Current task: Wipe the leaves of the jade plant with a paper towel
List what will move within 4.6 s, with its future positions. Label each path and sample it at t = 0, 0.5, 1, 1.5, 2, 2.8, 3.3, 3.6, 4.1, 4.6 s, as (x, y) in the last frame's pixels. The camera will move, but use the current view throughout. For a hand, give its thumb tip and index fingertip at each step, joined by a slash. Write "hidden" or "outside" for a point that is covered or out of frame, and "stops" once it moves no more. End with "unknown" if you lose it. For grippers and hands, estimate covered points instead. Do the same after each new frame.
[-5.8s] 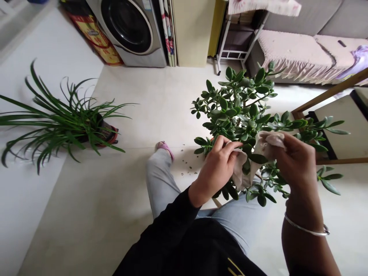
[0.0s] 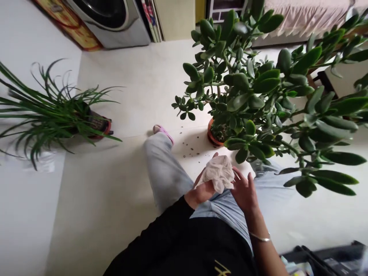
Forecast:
white paper towel: (219, 173) (227, 178) (223, 177) (219, 171) (222, 174) (248, 164) (247, 164) (248, 166) (244, 168) (247, 167)
left hand: (215, 164)/(220, 154) (210, 168)/(215, 157) (216, 176)/(216, 157) (198, 165)/(200, 152) (193, 158)/(201, 150) (249, 154)/(243, 155) (250, 148)/(247, 154) (252, 156)/(248, 157) (246, 150)/(244, 153) (240, 166)/(235, 177)
right hand: (245, 170)/(231, 166) (244, 176)/(240, 175) (245, 179)/(241, 171) (244, 180)/(242, 178) (245, 175)/(239, 172) (256, 149)/(252, 150) (253, 148)/(250, 151) (254, 151)/(254, 150) (254, 152)/(252, 156) (271, 147)/(263, 149)

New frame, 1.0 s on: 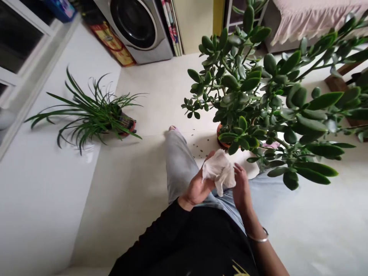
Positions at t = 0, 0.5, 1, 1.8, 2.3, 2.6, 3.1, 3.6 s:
white paper towel: (220, 171) (217, 165) (221, 170) (241, 158) (239, 157) (240, 159) (237, 161) (242, 162)
left hand: (210, 165)/(214, 152) (198, 158)/(202, 148) (195, 151)/(203, 147) (238, 146)/(237, 149) (239, 141)/(240, 149) (238, 146)/(239, 150) (235, 142)/(238, 148) (231, 157)/(228, 170)
right hand: (242, 175)/(240, 170) (240, 176)/(240, 175) (245, 174)/(240, 171) (249, 144)/(248, 147) (248, 144)/(246, 148) (249, 147)/(250, 147) (250, 149)/(250, 154) (268, 145)/(262, 148)

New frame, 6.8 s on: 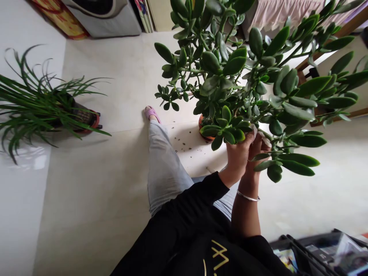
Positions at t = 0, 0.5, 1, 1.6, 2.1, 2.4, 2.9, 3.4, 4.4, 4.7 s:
white paper towel: (259, 138) (259, 139) (251, 145) (247, 156) (249, 156) (250, 155) (249, 156) (245, 161) (226, 166) (220, 164)
left hand: (258, 128)/(252, 128) (257, 130)/(251, 132) (239, 145)/(240, 148) (254, 159)/(251, 163) (253, 161)/(248, 165) (254, 165)/(250, 168) (251, 164)/(248, 172) (240, 167)/(243, 169) (188, 154)/(198, 150) (171, 149)/(182, 141)

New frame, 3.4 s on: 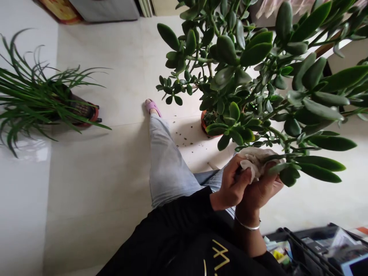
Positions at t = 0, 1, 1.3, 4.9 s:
white paper towel: (254, 161) (231, 165) (225, 162) (230, 153)
left hand: (250, 168)/(251, 169) (191, 151)/(202, 146) (174, 146)/(185, 137) (232, 140)/(225, 139)
right hand: (274, 159)/(266, 158) (274, 177)/(252, 166) (275, 171)/(257, 163) unknown

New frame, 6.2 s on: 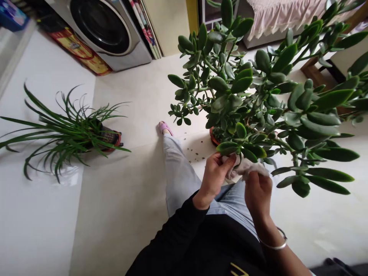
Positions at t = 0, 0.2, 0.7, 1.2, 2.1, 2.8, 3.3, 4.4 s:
white paper towel: (246, 168) (256, 173) (262, 168) (265, 164) (268, 174) (260, 170) (266, 172) (267, 169)
left hand: (239, 153)/(233, 160) (237, 154)/(233, 157) (241, 157)/(236, 162) (241, 157)/(240, 161) (246, 163)/(240, 163) (220, 167)/(216, 158) (235, 152)/(233, 151) (223, 148)/(224, 142)
right hand: (247, 167)/(243, 172) (255, 176)/(260, 168) (246, 154)/(254, 153) (258, 154)/(256, 156) (246, 157)/(262, 162) (257, 159)/(263, 164) (250, 157)/(259, 164) (256, 160)/(264, 163)

